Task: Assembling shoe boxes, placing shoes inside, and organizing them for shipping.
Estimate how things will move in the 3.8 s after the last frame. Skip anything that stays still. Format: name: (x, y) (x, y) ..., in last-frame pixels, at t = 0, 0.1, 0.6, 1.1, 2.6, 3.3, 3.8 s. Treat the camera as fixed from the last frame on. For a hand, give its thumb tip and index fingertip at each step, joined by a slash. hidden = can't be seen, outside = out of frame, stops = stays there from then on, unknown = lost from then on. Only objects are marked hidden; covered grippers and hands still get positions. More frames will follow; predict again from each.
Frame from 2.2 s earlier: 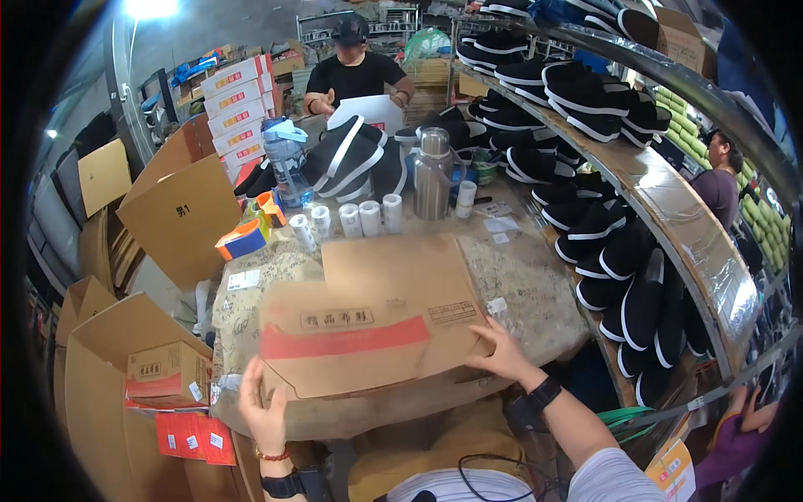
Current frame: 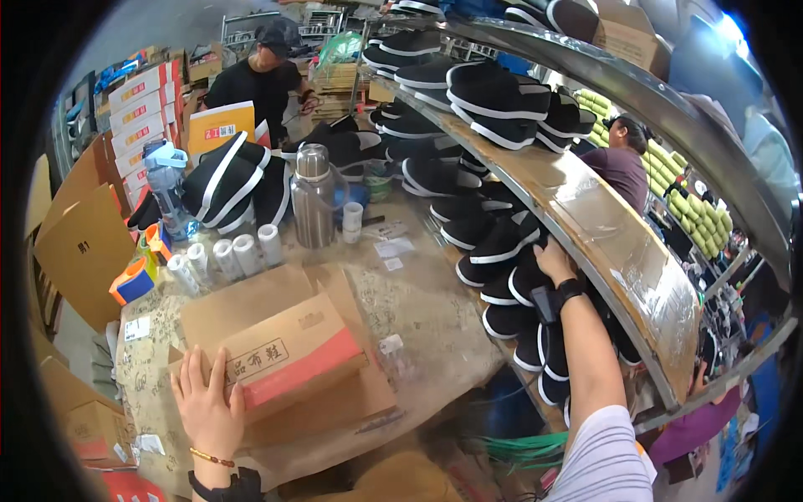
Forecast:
brown shoe box with red stripe: (281, 356) (284, 354) (280, 356) (259, 368) (271, 361) (270, 392) hidden
pair of black slip-on shoes: (517, 261) (518, 250) (483, 255) (435, 333) hidden hidden hidden
left hand: (233, 389)/(218, 353) (234, 389)/(220, 353) (230, 390)/(215, 354) (282, 413)/(273, 395) (243, 398)/(234, 343) (236, 402)/(185, 366) unknown
right hand: (535, 242)/(547, 230) (532, 231)/(540, 221) (490, 230)/(497, 251) (430, 333)/(429, 344) (358, 367)/(311, 315) (415, 324)/(396, 308) (282, 356)/(277, 329)

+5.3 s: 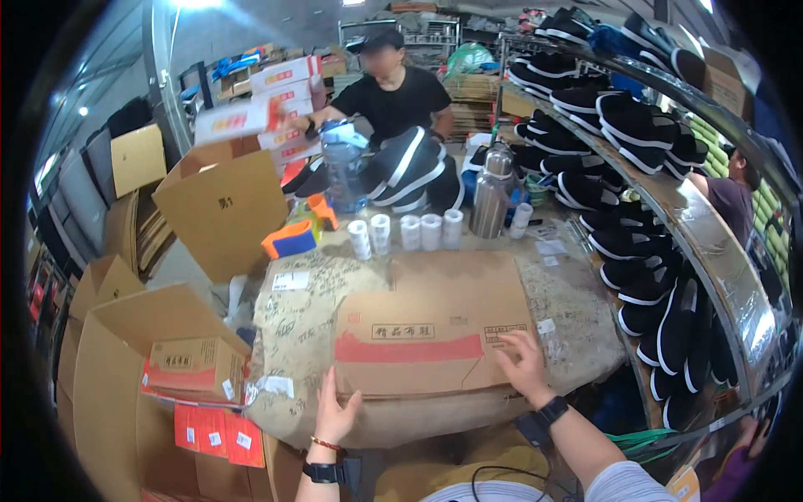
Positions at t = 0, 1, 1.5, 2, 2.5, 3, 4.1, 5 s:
brown shoe box with red stripe: (429, 329) (434, 325) (453, 303) (442, 306) (456, 324) (462, 323) (464, 325) (456, 300)
pair of black slip-on shoes: hidden hidden hidden hidden (644, 278) (644, 278) (571, 328) (567, 330)
left hand: (360, 397)/(331, 367) (358, 410)/(307, 376) (371, 301)/(356, 277) (398, 323)/(352, 264) (389, 335)/(382, 287) (413, 340)/(406, 304) (429, 343)/(417, 310) (432, 353)/(420, 316)
right hand: (497, 360)/(504, 335) (519, 377)/(528, 346) (572, 332)/(576, 287) (486, 277)/(486, 270) (490, 293)/(494, 261) (605, 304)/(608, 291) (567, 342)/(590, 323) (554, 346)/(571, 337)

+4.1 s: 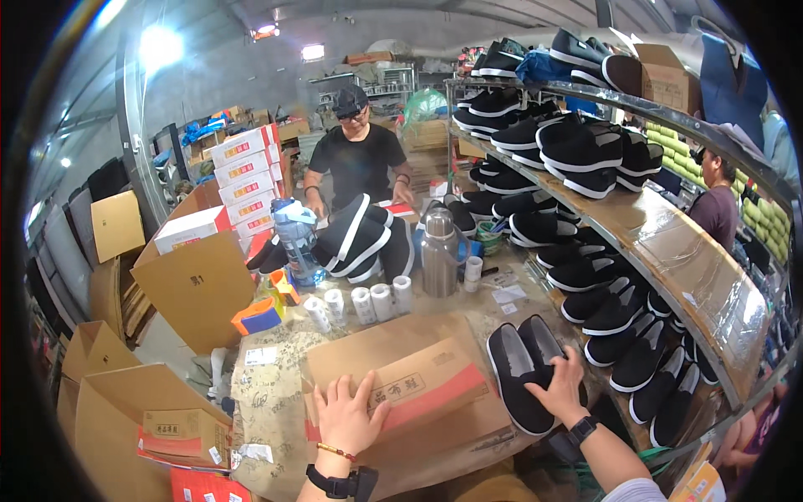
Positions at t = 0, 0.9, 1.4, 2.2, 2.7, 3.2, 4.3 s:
brown shoe box with red stripe: (412, 388) (398, 367) (415, 386) (486, 355) (500, 371) (500, 371) (425, 372)
pair of black slip-on shoes: (534, 370) (533, 371) (549, 353) (559, 403) (570, 424) (527, 422) (415, 392)
left hand: (385, 405)/(370, 376) (388, 415)/(369, 384) (426, 430)/(417, 402) (513, 418)/(509, 405) (404, 386)/(390, 362) (389, 408)/(394, 394) (339, 387)/(327, 373)
right hand: (533, 383)/(554, 362) (520, 389)/(539, 376) (564, 368)/(551, 382) (558, 442)/(540, 435) (573, 440)/(553, 438) (538, 460)/(521, 442) (463, 362)/(466, 347)

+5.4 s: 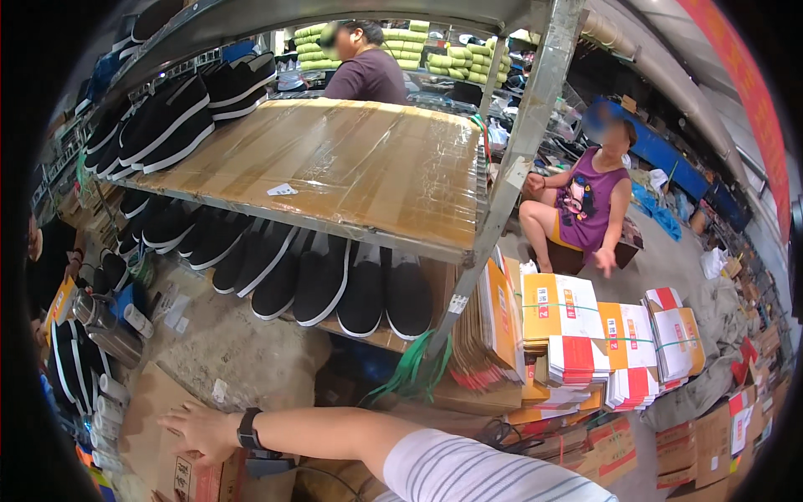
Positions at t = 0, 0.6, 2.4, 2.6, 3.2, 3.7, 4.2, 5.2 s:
brown shoe box with red stripe: hidden hidden (190, 484) (190, 484) (190, 484) (191, 476) (172, 486) (159, 477)
left hand: outside/(176, 492) outside unknown
right hand: (208, 478)/(178, 457) (203, 432)/(186, 389) outside outside outside (229, 448)/(214, 420) (231, 453)/(215, 411) (151, 480)/(159, 467)

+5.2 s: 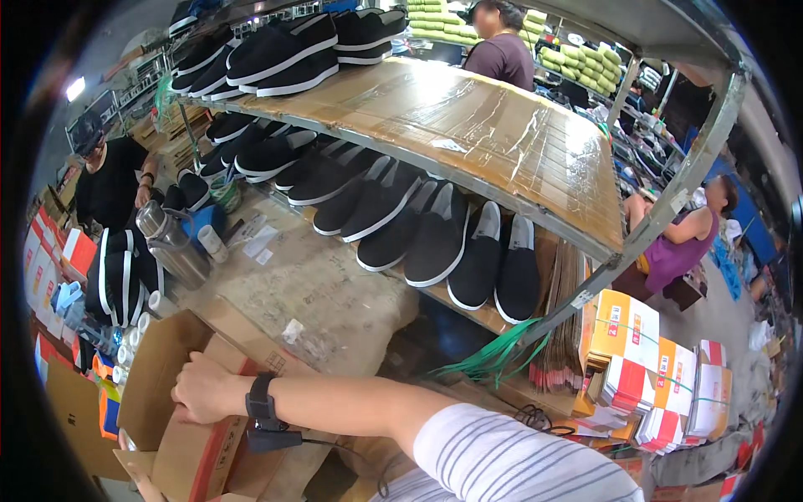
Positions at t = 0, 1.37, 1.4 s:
brown shoe box with red stripe: (188, 408) (196, 427) (193, 425)
left hand: (125, 458)/(123, 431) (144, 468)/(112, 453) (138, 469)/(104, 455)
right hand: (182, 414)/(196, 401) (191, 378)/(179, 331) (187, 372)/(177, 326)

